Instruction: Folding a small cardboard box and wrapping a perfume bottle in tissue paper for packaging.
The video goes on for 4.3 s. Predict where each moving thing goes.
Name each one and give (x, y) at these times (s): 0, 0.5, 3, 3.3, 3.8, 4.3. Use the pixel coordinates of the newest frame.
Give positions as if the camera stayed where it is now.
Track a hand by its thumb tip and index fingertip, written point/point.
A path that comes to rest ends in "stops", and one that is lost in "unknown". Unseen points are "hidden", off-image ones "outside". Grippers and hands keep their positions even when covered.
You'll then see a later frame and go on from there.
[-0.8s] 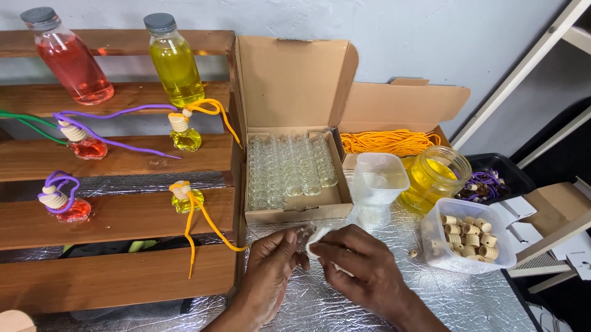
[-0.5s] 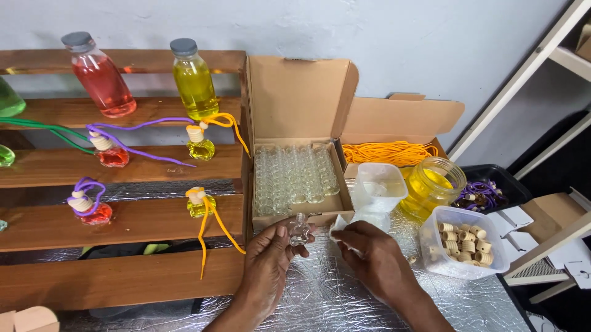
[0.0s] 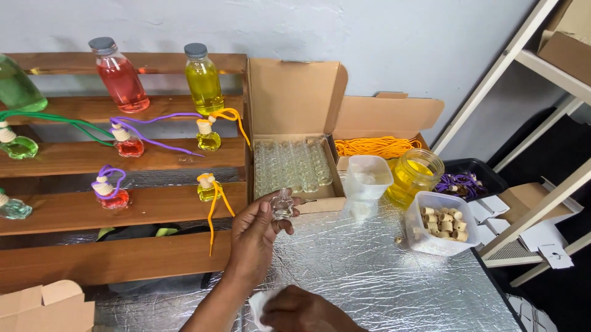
small clear glass perfume bottle: (283, 205) (292, 213) (314, 222) (317, 227) (310, 230) (316, 234)
white tissue: (261, 307) (276, 279) (216, 274) hidden hidden hidden
left hand: (269, 204)/(286, 192) (279, 207)/(296, 210) (310, 219)/(316, 216) (319, 229)/(318, 218) (312, 234)/(312, 217) (317, 240)/(315, 226)
right hand: (273, 323)/(267, 311) (292, 307)/(273, 288) (225, 305)/(231, 301) (363, 164)/(359, 163) (408, 139)/(406, 141) (407, 134)/(407, 126)

